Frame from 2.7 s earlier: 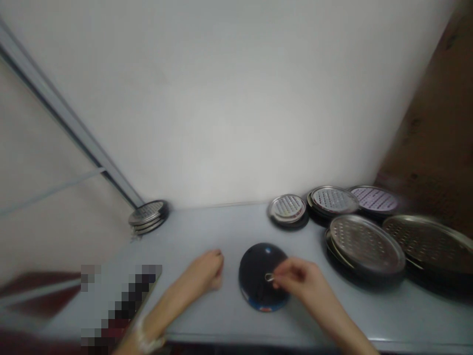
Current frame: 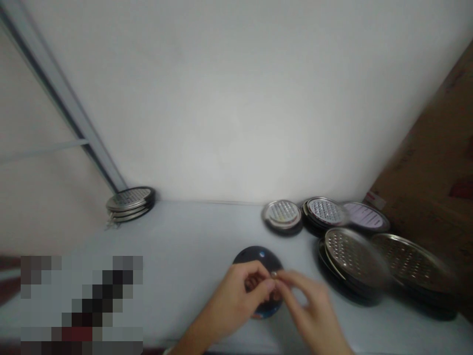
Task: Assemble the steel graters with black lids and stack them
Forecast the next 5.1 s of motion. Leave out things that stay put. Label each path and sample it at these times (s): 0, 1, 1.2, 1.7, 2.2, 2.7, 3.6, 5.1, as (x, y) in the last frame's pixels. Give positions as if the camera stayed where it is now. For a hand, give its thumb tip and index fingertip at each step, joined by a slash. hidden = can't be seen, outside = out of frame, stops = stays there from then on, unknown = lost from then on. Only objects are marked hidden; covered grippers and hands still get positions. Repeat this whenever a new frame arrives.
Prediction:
left hand: (278, 282)/(277, 291) (280, 288)/(279, 301) (279, 288)/(284, 298) (282, 292)/(280, 305) (278, 283)/(276, 293) (281, 294)/(286, 303) (282, 288)/(280, 293) (281, 299)/(280, 296)

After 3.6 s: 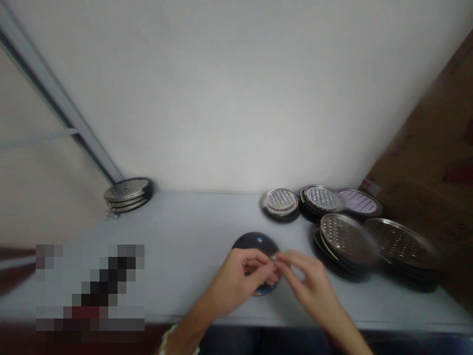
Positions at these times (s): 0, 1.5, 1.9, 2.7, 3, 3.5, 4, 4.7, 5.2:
small metal clasp: (273, 258) (271, 259) (272, 260) (275, 262) (279, 267) (278, 267) (279, 267) (276, 269) (275, 270)
left hand: (278, 267)/(277, 272) (277, 277)/(276, 275) (263, 267)/(269, 274) (271, 267)/(273, 269) (276, 274)/(275, 273) (277, 273)/(277, 273) (274, 269)/(274, 273) (274, 275)/(277, 277) (276, 276)/(277, 280)
right hand: (277, 264)/(270, 264) (276, 267)/(268, 266) (279, 268)/(265, 258) (281, 269)/(281, 285) (283, 273)/(285, 292) (285, 275)/(286, 292) (282, 272)/(290, 295) (276, 273)/(281, 292) (277, 275)/(284, 295)

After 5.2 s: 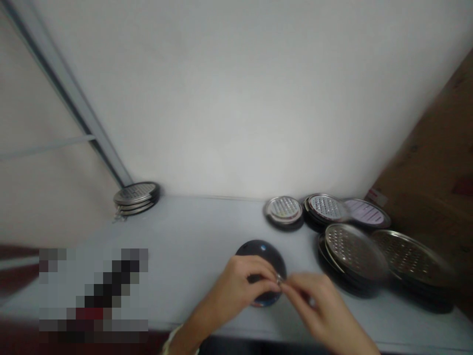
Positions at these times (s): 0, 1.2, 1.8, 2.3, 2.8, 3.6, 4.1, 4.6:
small metal clasp: (279, 280) (276, 275) (273, 275) (269, 271) (267, 274) (264, 278) (252, 291) (254, 292)
left hand: (280, 286)/(281, 291) (273, 282)/(277, 287) (272, 276)/(274, 282) (272, 274)/(273, 276) (273, 285)/(277, 294) (260, 276)/(264, 279) (246, 288)/(252, 293) (252, 295)/(252, 295)
right hand: (281, 286)/(289, 308) (281, 280)/(283, 301) (279, 284)/(273, 293) (275, 281)/(266, 287) (264, 289)/(256, 277) (269, 283)/(264, 282) (259, 291)/(252, 300) (262, 302)/(250, 305)

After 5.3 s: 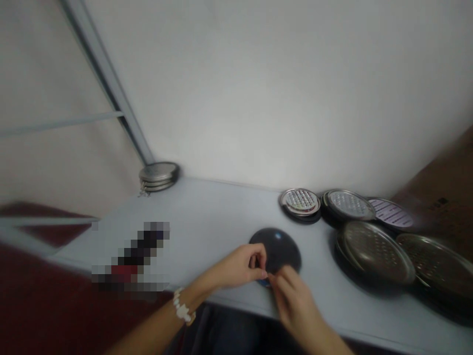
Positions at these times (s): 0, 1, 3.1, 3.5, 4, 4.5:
round grater with glossy black lid: (275, 255) (275, 255) (157, 165) stops
flat perforated grater disc: (301, 199) (301, 199) (301, 199) (301, 199) (297, 198) (275, 208)
shallow round steel dish: (301, 203) (301, 203) (301, 203) (301, 203) (297, 201) (275, 213)
round black lid: (303, 218) (303, 218) (303, 218) (303, 218) (290, 223) (277, 228)
left hand: (266, 278)/(264, 270) (273, 281)/(276, 276) (162, 164)/(164, 166) (195, 186)/(196, 186) (252, 207)/(248, 211) (262, 206)/(261, 200)
right hand: (276, 284)/(268, 291) (282, 285)/(276, 293) (279, 260)/(272, 261) (291, 244)/(285, 235) (292, 222)/(296, 217) (292, 219)/(290, 222)

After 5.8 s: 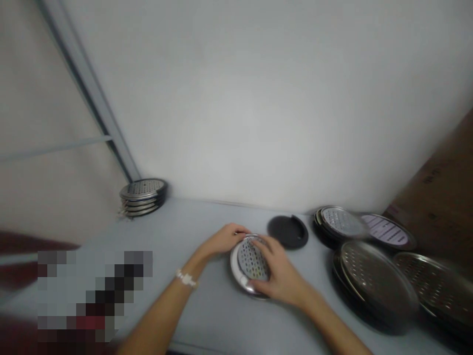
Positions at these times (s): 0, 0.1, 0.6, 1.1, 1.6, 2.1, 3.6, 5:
flat perforated grater disc: (253, 260) (254, 259) (256, 259) (261, 254) (269, 248) (258, 260) (255, 264) (259, 257)
rimmed steel grater disc: hidden hidden hidden (251, 256) (239, 241) (227, 233) (223, 231) (228, 228)
left hand: (248, 236)/(254, 238) (250, 236)/(256, 237) (252, 234)/(258, 234) (253, 231)/(259, 232) (230, 220)/(238, 219) (224, 219)/(227, 215) (253, 245)/(249, 241) (218, 240)/(219, 237)
right hand: (253, 286)/(252, 242) (255, 282)/(254, 240) (259, 279)/(255, 240) (264, 271)/(259, 238) (267, 262)/(271, 230) (261, 276)/(258, 241) (259, 280)/(254, 243) (260, 269)/(260, 238)

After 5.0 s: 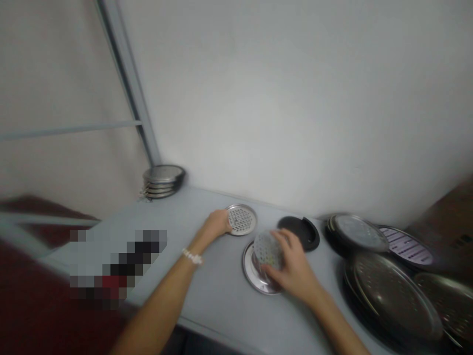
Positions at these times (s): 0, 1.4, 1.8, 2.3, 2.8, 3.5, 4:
flat perforated grater disc: (268, 252) (262, 263) (262, 264) (267, 260) (264, 262) (265, 264) (265, 268)
left hand: (228, 230)/(229, 227) (228, 212)/(227, 215) (239, 216)/(239, 218) (259, 248)/(263, 241) (261, 244)/(265, 243) (256, 237)/(260, 240) (258, 240)/(263, 242)
right hand: (268, 264)/(271, 233) (262, 280)/(261, 247) (267, 268)/(265, 247) (286, 247)/(279, 241) (269, 272)/(265, 249) (270, 277)/(262, 251) (269, 279)/(261, 253)

